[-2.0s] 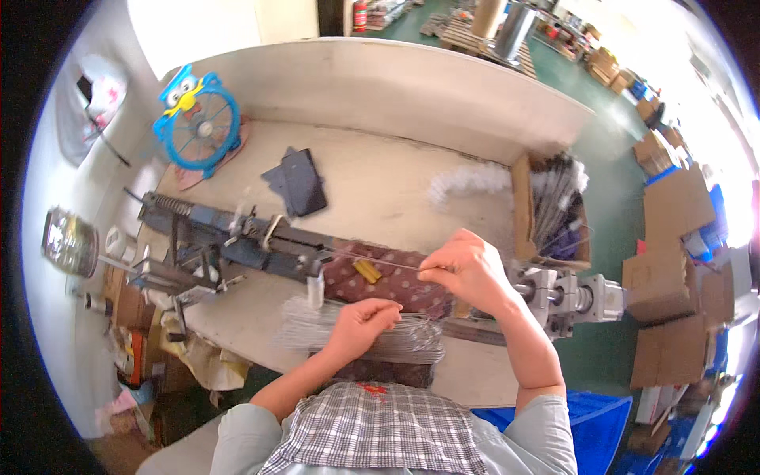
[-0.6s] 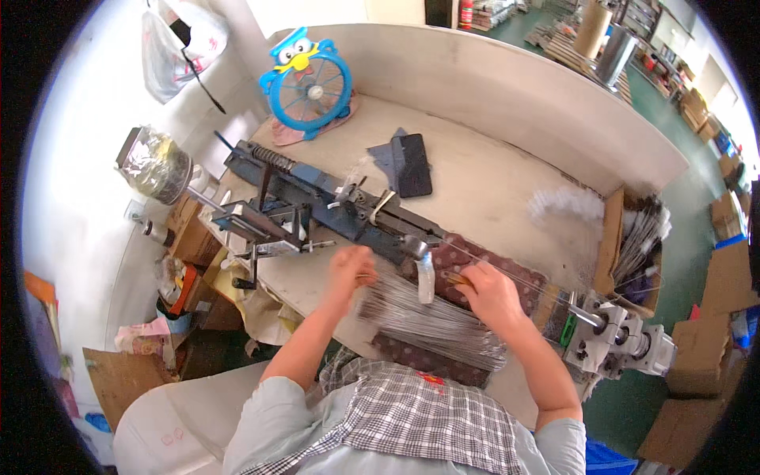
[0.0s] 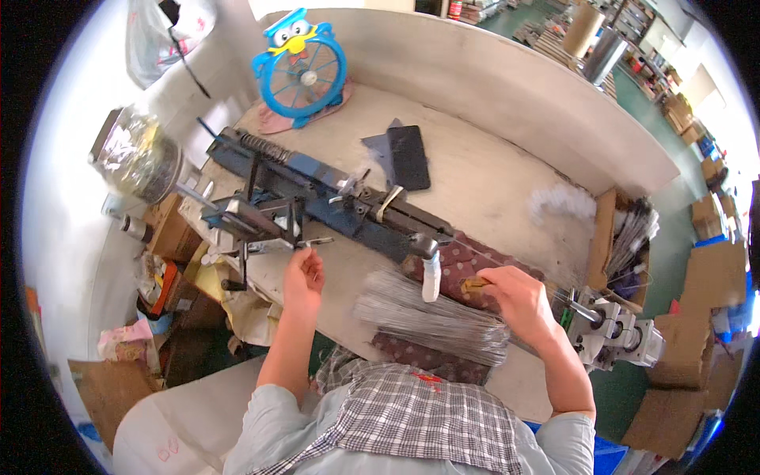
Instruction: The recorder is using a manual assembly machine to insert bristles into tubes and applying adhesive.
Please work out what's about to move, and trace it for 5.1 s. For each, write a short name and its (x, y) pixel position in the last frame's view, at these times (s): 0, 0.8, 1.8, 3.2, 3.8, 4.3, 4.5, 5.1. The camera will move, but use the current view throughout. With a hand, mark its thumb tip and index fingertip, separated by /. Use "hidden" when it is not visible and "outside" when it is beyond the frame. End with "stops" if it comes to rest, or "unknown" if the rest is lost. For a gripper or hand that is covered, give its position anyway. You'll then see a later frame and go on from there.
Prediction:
small brass comb tool: (474, 284) (506, 286) (469, 255) hidden hidden (461, 236) (460, 237) hidden
tuft of white bristles: (308, 246) (507, 257) (473, 247) (476, 252) stops
left hand: (307, 250)/(312, 252) (475, 262)/(479, 263) (436, 243)/(456, 247) (446, 251)/(458, 247) (445, 249)/(457, 248) (456, 252)/(460, 247) stops
right hand: (489, 290)/(484, 273) (519, 287)/(520, 276) (462, 258)/(469, 239) (477, 269)/(479, 249) (466, 262)/(467, 242) (480, 266)/(485, 249) (478, 267)/(483, 251) (473, 264)/(477, 245)

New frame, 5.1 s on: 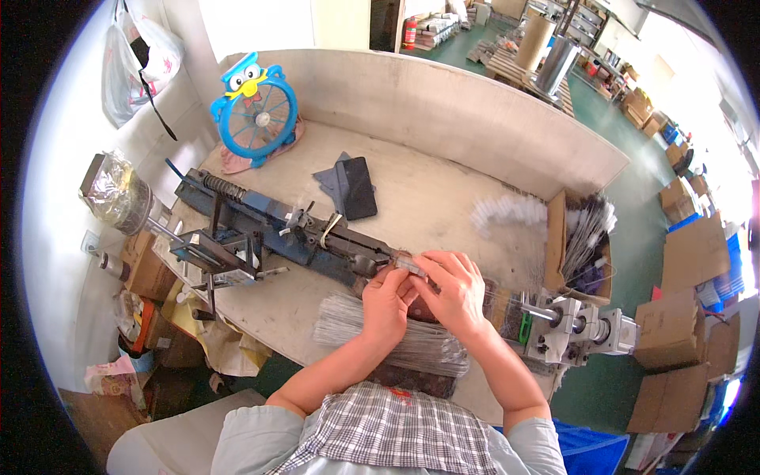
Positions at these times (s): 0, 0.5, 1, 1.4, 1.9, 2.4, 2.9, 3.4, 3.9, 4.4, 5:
white-handled clamp lever: hidden hidden hidden (403, 288) (403, 288) (403, 288) (342, 268) (338, 269) (338, 269) (338, 269) (386, 296)
black bristle feeder crank: (208, 308) (208, 308) (208, 308) (208, 308) (188, 293) (207, 307) stops
thin wire brush stem: (471, 283) (471, 283) (471, 283) (471, 283) (471, 283) (471, 283) (471, 283) (456, 279) hidden hidden hidden
thin wire brush stem: hidden hidden hidden hidden hidden hidden hidden hidden (491, 274) (421, 273) (389, 258)
tuft of white bristles: (408, 265) (412, 262) (418, 270) (430, 271) (430, 271) (430, 271) (430, 271) (422, 268) hidden hidden hidden
left hand: (399, 267)/(406, 264) (403, 267)/(408, 261) (376, 261)/(407, 261) (381, 288)/(388, 280) (179, 293)/(191, 296) (350, 294)/(354, 287) (346, 271)/(373, 294) (476, 296)/(480, 291) (448, 317)/(453, 306) (404, 316)/(406, 309) (394, 293)/(374, 304)
right hand: (419, 279)/(420, 260) (424, 279)/(424, 265) (440, 289)/(441, 282) (447, 322)/(447, 318) (463, 334)/(459, 330) (475, 342)/(466, 330) (553, 316)/(549, 302) (531, 285)/(530, 269) (510, 287)/(514, 281) (434, 282)/(434, 277) (398, 265)/(402, 263)

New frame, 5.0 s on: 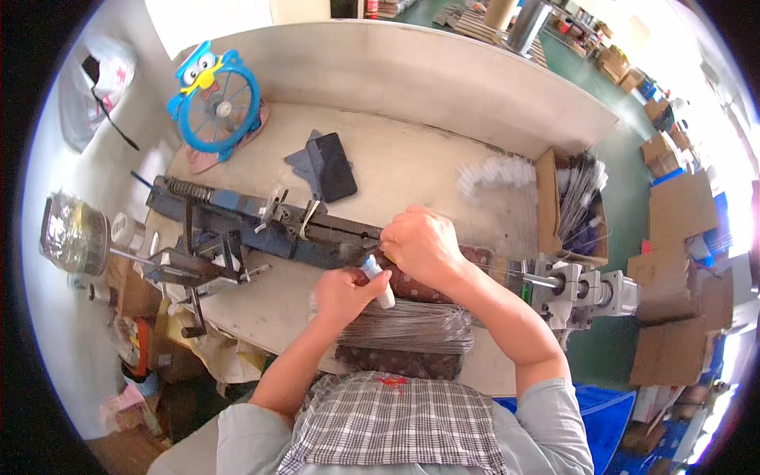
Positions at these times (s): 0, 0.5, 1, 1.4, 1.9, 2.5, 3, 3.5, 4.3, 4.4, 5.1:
thin wire brush stem: (378, 243) (448, 259) stops
left hand: (386, 276)/(367, 289) (381, 286)/(372, 278) (333, 300)/(323, 281) (325, 316)/(319, 301) (319, 313)/(315, 300) (322, 316)/(319, 303) (324, 315)/(321, 303) (320, 316)/(318, 302) (321, 312)/(320, 300) (310, 314)/(308, 303) (255, 276)/(265, 277)
right hand: (387, 247)/(391, 244) (441, 286)/(430, 276) (493, 211)/(491, 210) (495, 207)/(494, 207) (487, 202)/(484, 200) (497, 199)/(497, 196) (501, 191)/(504, 189) (485, 207)/(488, 206) (501, 238)/(495, 235) (506, 221)/(503, 217) (397, 261)/(404, 244)

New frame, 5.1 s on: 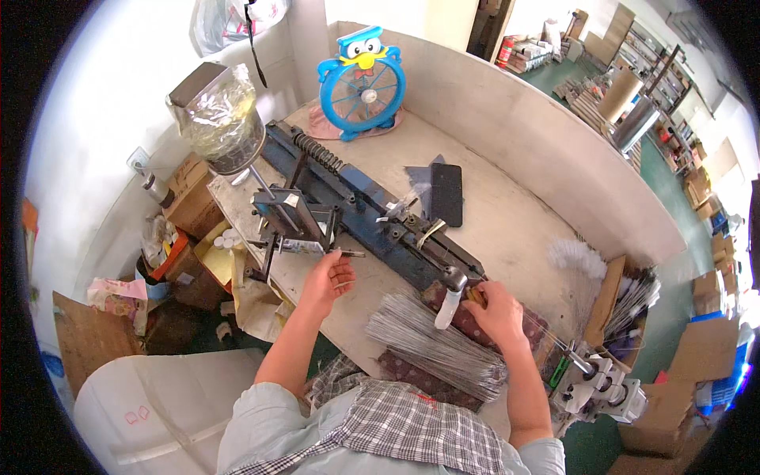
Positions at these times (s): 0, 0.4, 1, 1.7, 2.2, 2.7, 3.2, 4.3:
small brass comb tool: (475, 296) (481, 329) (531, 320) (499, 288) (489, 296) hidden hidden hidden
tuft of white bristles: hidden (342, 257) (500, 314) (482, 287) stops
left hand: (339, 255)/(345, 260) (345, 264)/(348, 269) (507, 313)/(510, 316) (483, 291)/(487, 302) (465, 279)/(483, 285) (478, 290)/(485, 288) stops
right hand: (472, 300)/(483, 289) (493, 335)/(495, 322) (538, 327)/(538, 316) (504, 294)/(504, 287) (488, 298)/(498, 282) (495, 306)/(499, 294) (498, 308)/(503, 291) (498, 307)/(506, 293)

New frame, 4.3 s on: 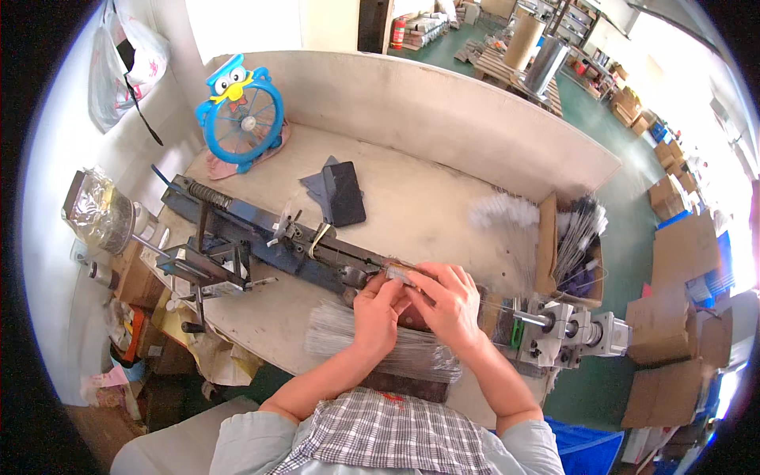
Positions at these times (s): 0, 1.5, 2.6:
white-handled clamp lever: (370, 305) (370, 305) (327, 285)
left hand: (393, 280)/(401, 272) (230, 301)/(241, 297) (320, 273)/(355, 296)
right hand: (416, 290)/(417, 274) (445, 343)/(449, 342) (492, 349)/(487, 334)

